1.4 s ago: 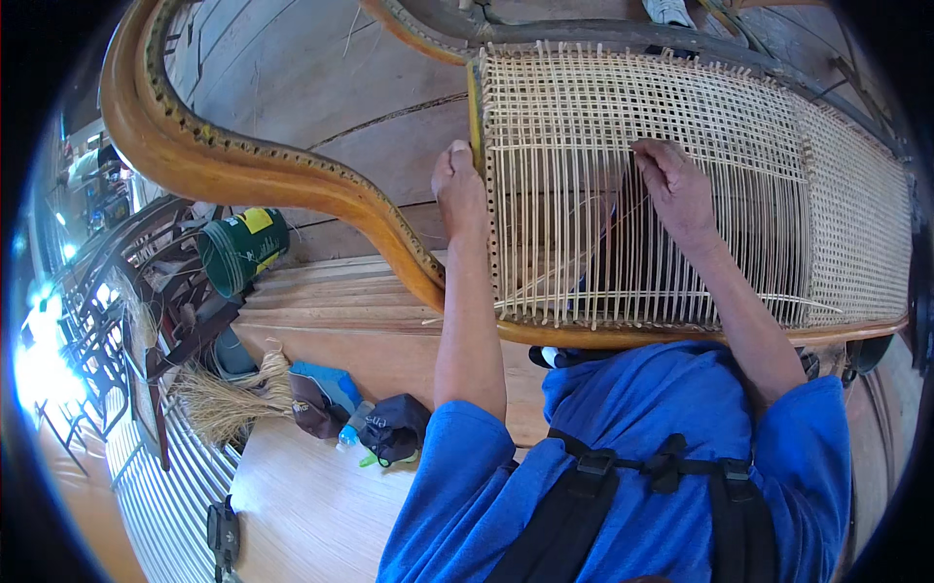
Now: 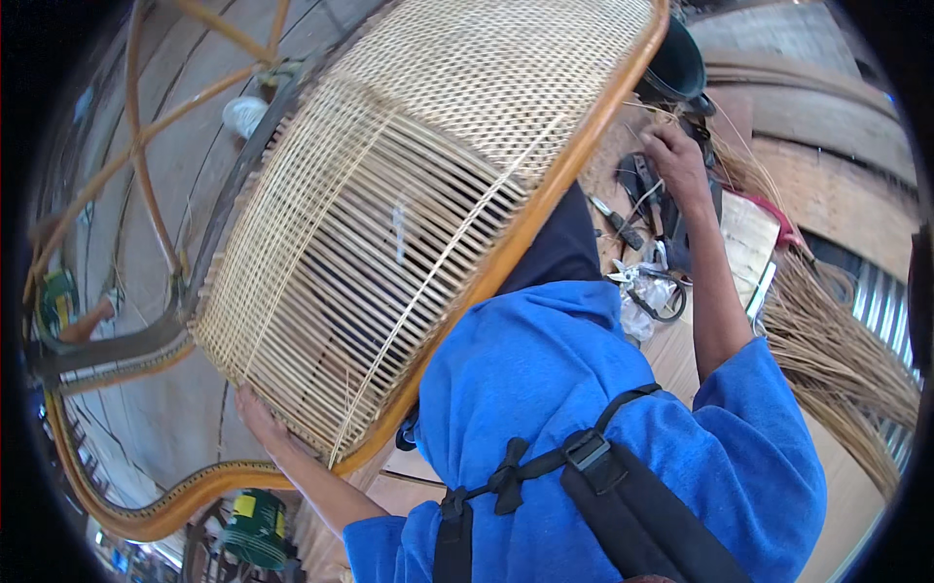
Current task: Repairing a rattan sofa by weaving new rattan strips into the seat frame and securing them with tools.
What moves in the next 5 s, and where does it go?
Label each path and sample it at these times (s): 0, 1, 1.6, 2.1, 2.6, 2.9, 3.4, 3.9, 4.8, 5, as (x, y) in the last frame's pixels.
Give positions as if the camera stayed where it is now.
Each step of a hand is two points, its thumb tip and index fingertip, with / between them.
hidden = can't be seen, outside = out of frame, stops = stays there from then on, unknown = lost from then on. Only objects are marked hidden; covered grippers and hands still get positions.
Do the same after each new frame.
small dark-handled knife: (657, 233) (643, 233) (270, 347) (265, 352) (238, 387) (225, 371) (639, 217) (651, 235) hidden hidden
long thin rattan strip: hidden hidden hidden hidden hidden hidden hidden hidden (713, 151) (587, 175)
left hand: (243, 385)/(245, 377) (259, 374)/(262, 376) (259, 370)/(263, 375) (259, 369)/(262, 377) (266, 368)/(269, 377) (261, 361)/(262, 368) (245, 388)/(250, 379) (227, 385)/(239, 380) (322, 326)/(303, 275) (568, 248)/(537, 195)
right hand: (634, 142)/(630, 143) (657, 258)/(655, 254) (280, 348)/(263, 336) (278, 351)/(259, 344) (256, 380)/(238, 384) (239, 351)/(230, 348) (633, 227)/(636, 208) (626, 248)/(624, 254) (677, 194)/(668, 192) (609, 171)/(603, 163)

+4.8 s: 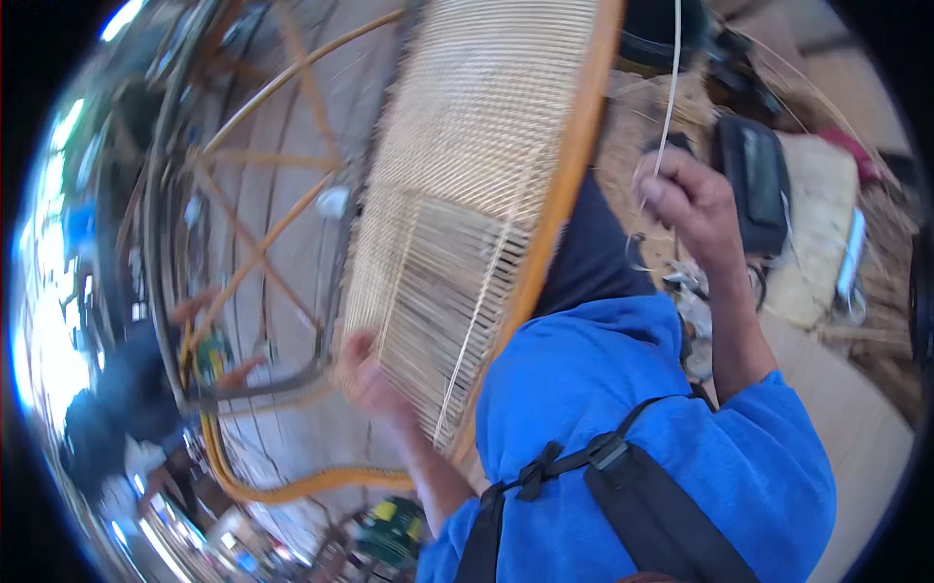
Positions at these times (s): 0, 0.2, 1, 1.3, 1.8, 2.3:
long thin rattan strip: (668, 114) (498, 227) (407, 305) (405, 307) (415, 309) (397, 300)
left hand: (382, 366)/(369, 335) (516, 287)/(487, 250) (384, 405)/(387, 409) (374, 412)/(380, 418) (383, 402)/(387, 403) (360, 388)/(361, 387)
right hand: (644, 185)/(637, 186) (497, 223)/(488, 220) (438, 176)/(442, 171) (444, 181)/(451, 175) (461, 154)/(460, 147) (445, 123)/(459, 129)

